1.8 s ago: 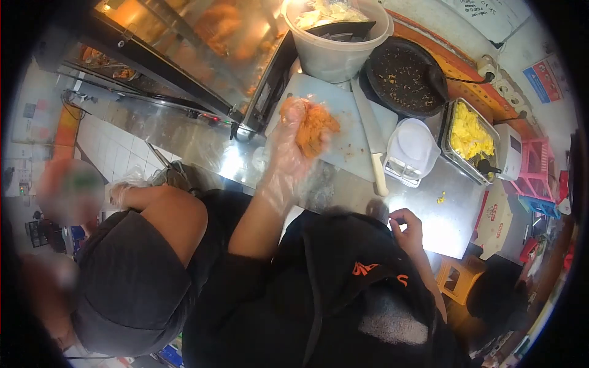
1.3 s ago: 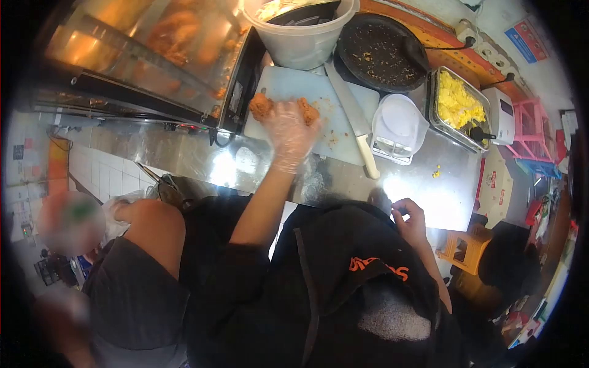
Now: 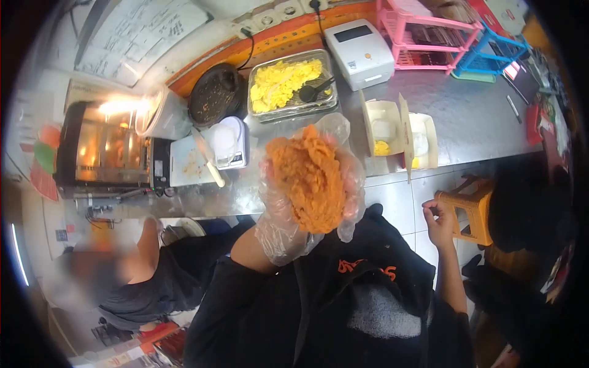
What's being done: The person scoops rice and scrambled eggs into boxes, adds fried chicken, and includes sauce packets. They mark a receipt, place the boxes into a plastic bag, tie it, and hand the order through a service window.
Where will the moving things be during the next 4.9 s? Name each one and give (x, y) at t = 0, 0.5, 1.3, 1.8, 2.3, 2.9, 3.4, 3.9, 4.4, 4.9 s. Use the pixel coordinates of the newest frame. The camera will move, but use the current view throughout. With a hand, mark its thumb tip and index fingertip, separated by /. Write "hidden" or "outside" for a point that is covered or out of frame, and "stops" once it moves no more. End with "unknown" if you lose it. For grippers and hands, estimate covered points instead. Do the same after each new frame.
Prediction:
fried chicken piece: (308, 179) (393, 146) (292, 167) (239, 198) (397, 106) hidden hidden hidden hidden (343, 123)
fried chicken piece: hidden hidden hidden hidden hidden (190, 150) (204, 154) (163, 144) (448, 120) (429, 120)
left hand: (234, 160)/(323, 127) (321, 143)/(382, 110) (263, 149)/(318, 116) (219, 169)/(273, 124) (395, 99)/(391, 94) (318, 132)/(316, 121) (202, 165)/(201, 148) (152, 153)/(164, 131) (447, 119)/(441, 104) (411, 93)/(401, 88)
right hand: (425, 210)/(424, 208) (435, 215)/(435, 214) (423, 198)/(422, 196) (424, 195)/(423, 193) (441, 212)/(440, 211) (413, 216)/(413, 215) (330, 205)/(330, 203) (353, 225)/(353, 222) (471, 255)/(471, 254) (490, 220)/(490, 220)

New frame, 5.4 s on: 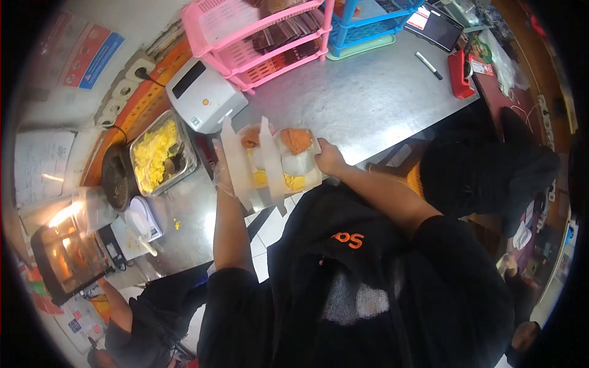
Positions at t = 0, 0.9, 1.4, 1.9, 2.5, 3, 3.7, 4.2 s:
fried chicken piece: (296, 140) (378, 80) (377, 77) (375, 71) hidden hidden hidden hidden
paper takeout box: (247, 164) (317, 104) stops
paper takeout box: (294, 161) (366, 104) (382, 95) (362, 97) stops
left hand: (221, 137)/(255, 128) (373, 76)/(367, 74) (405, 85)/(397, 66) (292, 177)/(314, 155) (266, 223)/(269, 198) (234, 245)/(231, 236) (130, 264)/(129, 260) (70, 313)/(70, 311)
right hand: (318, 151)/(317, 139) (386, 104)/(384, 92) (395, 89)/(399, 71) (315, 167)/(314, 153) (275, 133)/(272, 130) (238, 277)/(249, 276) (177, 282)/(187, 276) (141, 276)/(152, 275)

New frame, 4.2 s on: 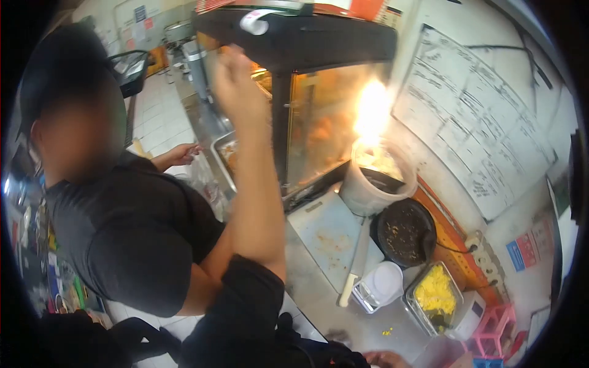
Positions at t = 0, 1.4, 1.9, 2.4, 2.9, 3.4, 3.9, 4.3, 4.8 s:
receipt with pink highlights: (257, 21) (308, 222) (310, 234) (314, 248) (314, 270) (392, 291) (459, 361) outside outside
clear packet of green sauce: hidden hidden hidden hidden hidden (417, 273) outside outside outside
clear packet of green sauce: hidden hidden hidden hidden hidden (430, 286) outside hidden hidden
left hand: (247, 57)/(242, 55) (268, 249)/(306, 215) (277, 265)/(306, 224) (282, 282)/(307, 237) (281, 308)/(305, 258) (370, 314)/(369, 269) outside outside outside
right hand: (386, 345)/(373, 346) (366, 198)/(367, 193) (374, 201)/(377, 196) (377, 187)/(387, 179) (382, 178)/(387, 178) (431, 275)/(434, 270) outside unknown

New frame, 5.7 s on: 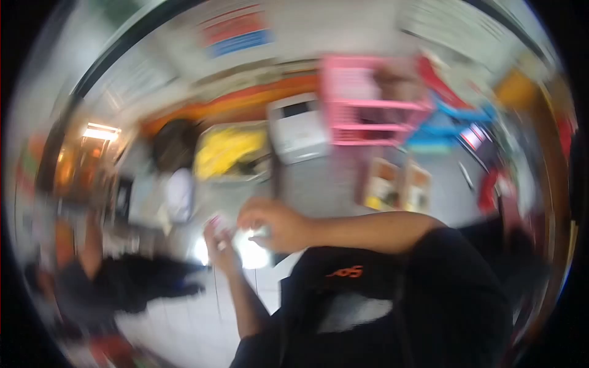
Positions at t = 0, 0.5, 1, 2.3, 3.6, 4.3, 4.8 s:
paper takeout box: (382, 185) (382, 185) (382, 185) (382, 185) (382, 185) (378, 178) (364, 157)
paper takeout box: (416, 189) (416, 189) (416, 189) (416, 189) (416, 189) (410, 191) (395, 193)
receipt with pink highlights: (217, 227) (438, 135) (473, 136) (449, 143) (427, 206) (442, 182) (449, 168)
red and green sauce sachet: hidden hidden hidden (445, 186) (409, 199) (386, 185) (386, 185)
red and green sauce sachet: hidden hidden hidden (453, 176) (436, 203) hidden hidden
left hand: (225, 232)/(215, 222) (420, 137)/(415, 118) (458, 141)/(453, 131) (425, 156)/(425, 137) (419, 207)/(414, 199) (365, 169)/(356, 165) (429, 187)/(431, 176)
right hand: (252, 235)/(243, 223) (508, 170)/(508, 168) (506, 168)/(506, 171) (455, 176)/(453, 171) (433, 207)/(431, 204) (428, 174)/(425, 173) (464, 189)/(466, 185)

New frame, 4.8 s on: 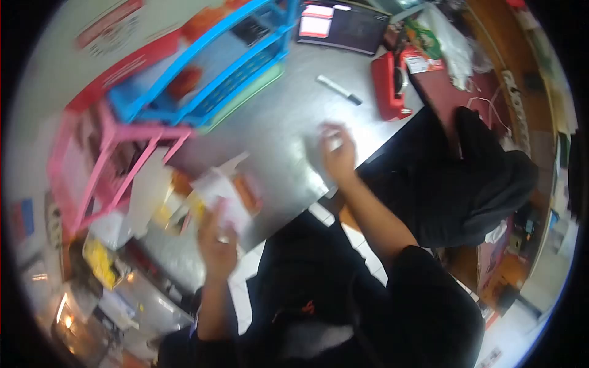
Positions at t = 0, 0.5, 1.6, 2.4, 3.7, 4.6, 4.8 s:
paper takeout box: (230, 195) (230, 195) (230, 195) (230, 195) (230, 203) (234, 207) (232, 208)
receipt with pink highlights: (221, 198) (289, 160) (295, 163) (293, 164) (306, 166) stops
thin black pen: hidden hidden (321, 185) (326, 175) (310, 147) stops
left hand: (227, 220)/(220, 200) (298, 183)/(293, 163) (304, 187)/(292, 155) (304, 193)/(284, 157) (214, 232)/(217, 227) (197, 217)/(191, 208) (191, 208)/(191, 198)
right hand: (326, 137)/(327, 128) (399, 56)/(397, 60) (305, 184)/(313, 182) (307, 176)/(307, 163) (242, 174)/(249, 179) (233, 170)/(230, 162) (222, 175)/(218, 169)

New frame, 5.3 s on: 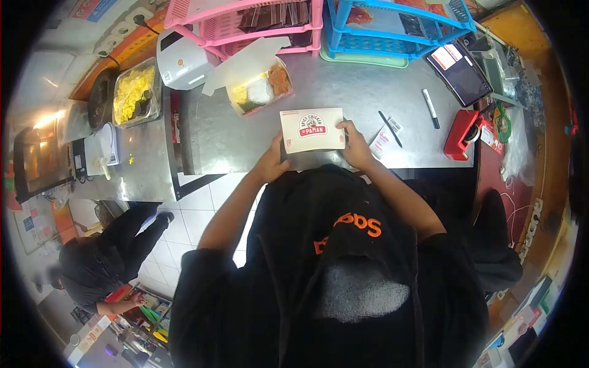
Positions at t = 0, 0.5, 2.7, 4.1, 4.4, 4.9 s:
paper takeout box: (313, 130) (316, 131) (340, 123) stops
receipt with pink highlights: (385, 137) (385, 137) (385, 137) (393, 143) (354, 136) (318, 123)
thin black pen: (390, 129) (390, 129) (390, 129) hidden (492, 135) hidden
left hand: (288, 158)/(283, 132) (286, 130)/(282, 114) (333, 147)/(336, 113) (386, 142)/(387, 119) (349, 137)/(359, 128) (314, 136)/(316, 113)
right hand: (343, 136)/(339, 124) (341, 138)/(336, 116) (450, 164)/(452, 168) (423, 139)/(425, 137) (487, 128)/(488, 130) (466, 143)/(463, 145)

